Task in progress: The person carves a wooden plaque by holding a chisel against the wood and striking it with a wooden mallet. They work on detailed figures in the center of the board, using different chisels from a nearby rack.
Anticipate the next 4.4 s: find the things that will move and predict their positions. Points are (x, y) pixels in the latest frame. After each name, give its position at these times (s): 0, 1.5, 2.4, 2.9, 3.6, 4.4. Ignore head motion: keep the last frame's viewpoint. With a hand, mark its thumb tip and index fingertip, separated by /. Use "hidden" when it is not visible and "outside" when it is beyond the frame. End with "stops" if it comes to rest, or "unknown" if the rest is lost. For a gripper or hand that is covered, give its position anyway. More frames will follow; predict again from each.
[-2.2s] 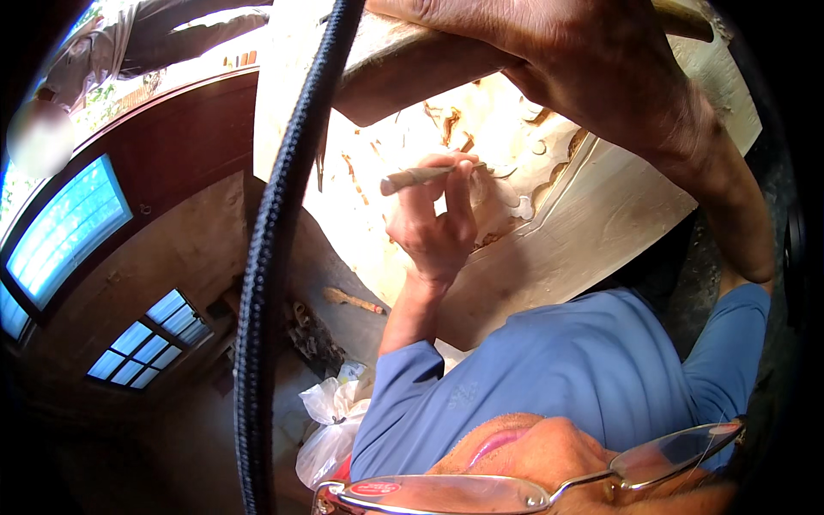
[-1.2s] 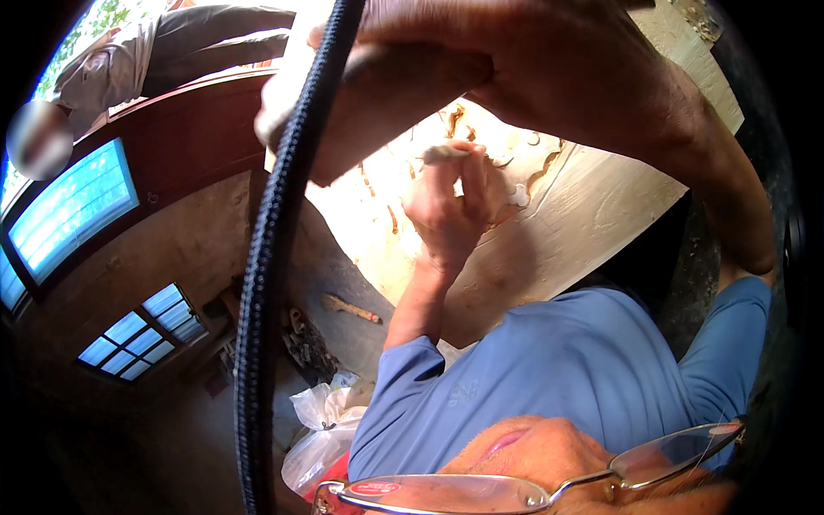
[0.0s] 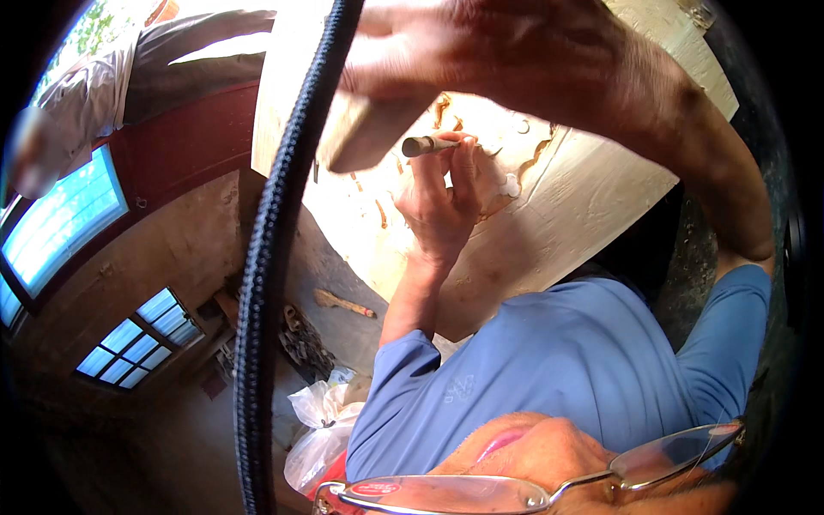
wooden mallet: (384, 116) (426, 73) (410, 130) (529, 0) (511, 7) (513, 1)
carving chisel with wooden handle: (433, 145) (437, 143) (418, 150) (407, 154) (414, 155) hidden
left hand: (464, 143)/(451, 141) (448, 144)/(442, 138) (467, 142)/(461, 145) (452, 148)/(431, 141) (453, 148)/(436, 143) unknown
right hand: (392, 32)/(309, 28) (453, 42)/(398, 11) (439, 51)/(430, 25) outside outside outside

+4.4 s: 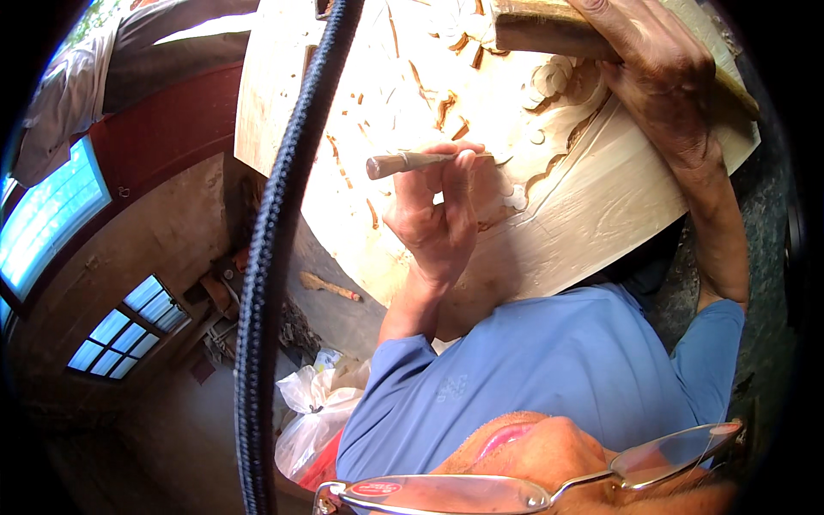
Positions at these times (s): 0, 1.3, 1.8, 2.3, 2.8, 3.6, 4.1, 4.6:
wooden mallet: (573, 32) (445, 243) (464, 170) (631, 35) (642, 36) (569, 25) stops
carving chisel with wooden handle: hidden hidden (453, 168) (293, 117) (299, 6) (413, 153) (422, 152) (410, 156)
right hand: (577, 4)/outside (464, 179)/(395, 163) (505, 80)/(466, 19) (664, 37)/outside (661, 38)/outside unknown

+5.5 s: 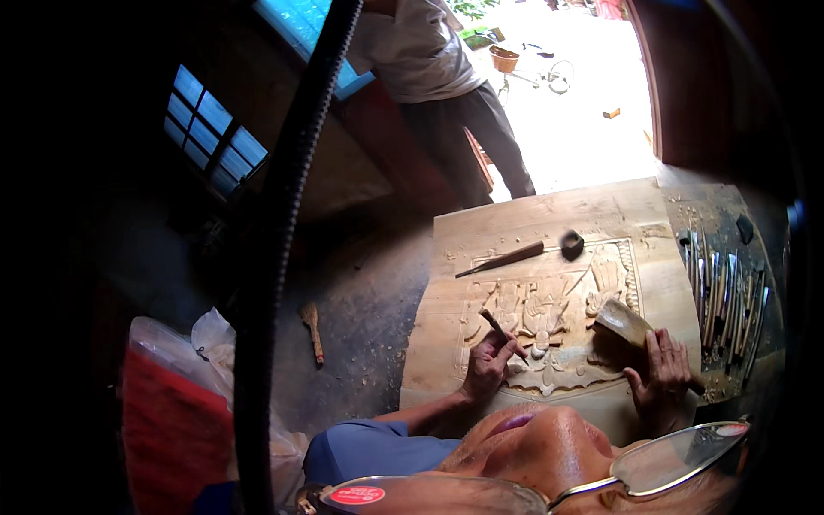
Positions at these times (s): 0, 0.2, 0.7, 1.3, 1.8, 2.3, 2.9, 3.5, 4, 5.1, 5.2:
carving chisel with wooden handle: (501, 332) (505, 332) (515, 333) (512, 331) (537, 311) (551, 336) (548, 321) (549, 319) (537, 322) (533, 324) (530, 320)
left hand: (513, 342)/(514, 340) (518, 344)/(519, 343) (528, 348)/(531, 344) (525, 344)/(528, 343) (547, 329)/(549, 328) (555, 352)/(555, 349) (556, 337)/(555, 337) (556, 334)/(556, 335) (549, 337)/(549, 339) (543, 339)/(543, 338) (540, 334)/(539, 335)
right hand: (632, 370)/(657, 331) (624, 358)/(648, 317) (625, 339)/(646, 306) (659, 484)/(655, 481) (633, 482)/(629, 480) (640, 472)/(636, 470) (637, 423)/(633, 421) (644, 433)/(640, 432) (648, 457)/(645, 455) (629, 347)/(644, 312) (636, 337)/(654, 307)

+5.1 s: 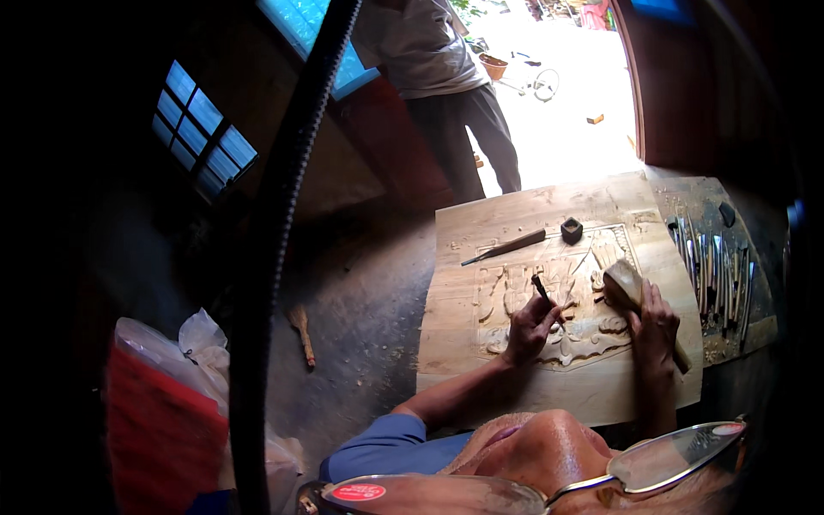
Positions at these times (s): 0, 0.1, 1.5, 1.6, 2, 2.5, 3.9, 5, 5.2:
wooden mallet: (631, 295) (637, 289) (660, 328) (664, 328) (662, 328) (657, 331) (638, 288) (610, 279) (643, 284)
carving chisel with wooden handle: (546, 297) (543, 294) (545, 241) (547, 267) (534, 285) (547, 309) (561, 317) (557, 323) (540, 301)
left hand: (556, 311)/(556, 310) (553, 306)/(553, 308) (554, 239)/(555, 239) (557, 269)/(557, 266) (549, 289)/(546, 286) (563, 319)/(562, 313) (572, 325)/(572, 325) (566, 328)/(565, 327) (556, 308)/(557, 306)
right hand: (635, 315)/(646, 281) (641, 305)/(654, 275) (652, 344)/(653, 322) (653, 349)/(657, 326) (651, 351)/(654, 331) (647, 355)/(654, 333) (634, 309)/(643, 272) (626, 278)/(626, 259) (648, 287)/(649, 267)

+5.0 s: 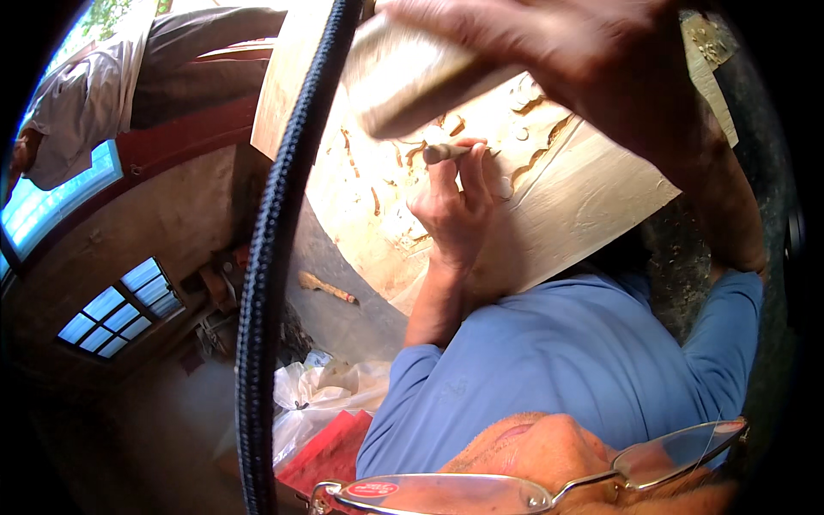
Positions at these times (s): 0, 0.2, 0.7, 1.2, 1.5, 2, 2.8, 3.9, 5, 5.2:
wooden mallet: (438, 71) (532, 5) (533, 9) (532, 21) (534, 18) (371, 98) (471, 76) outside stops
carving chisel with wooden handle: (448, 152) (390, 166) (403, 167) (418, 168) (430, 165) (433, 157) (431, 158) (411, 122) stops
left hand: (468, 146)/(465, 146) (423, 149)/(422, 142) (442, 153)/(438, 144) (453, 156)/(449, 145) (459, 155)/(456, 148) (461, 150)/(461, 148) (452, 148)/(450, 146) (446, 124)/(442, 118) stops
right hand: (478, 26)/outside outside outside outside outside (389, 39)/outside (460, 52)/outside outside stops

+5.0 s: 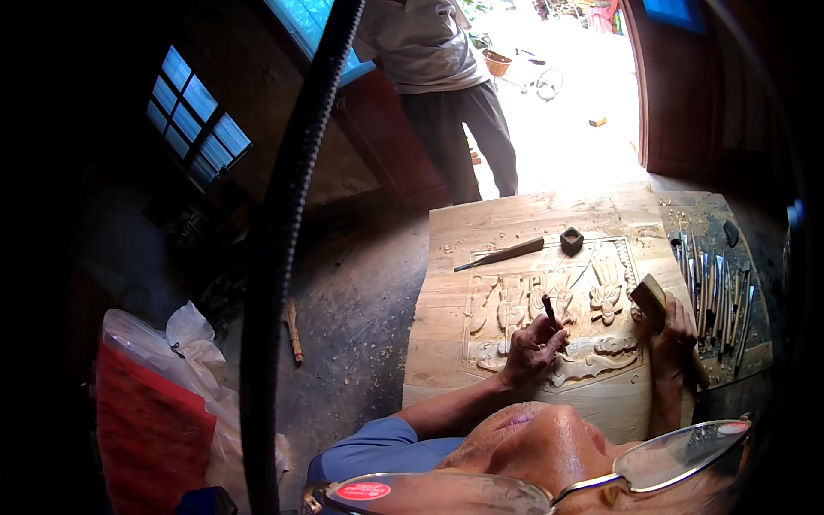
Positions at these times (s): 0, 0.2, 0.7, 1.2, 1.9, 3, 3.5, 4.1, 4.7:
carving chisel with wooden handle: (551, 317) (553, 316) (553, 318) (553, 316) (554, 315) (592, 365) (614, 435) (594, 393) (596, 392)
left hand: (563, 334)/(562, 329) (564, 334)/(563, 329) (564, 335)/(562, 330) (564, 333)/(562, 332) (565, 334)/(563, 331) (596, 385)/(599, 379) (595, 441)/(598, 438) (592, 417)/(592, 413) (591, 416)/(592, 412)

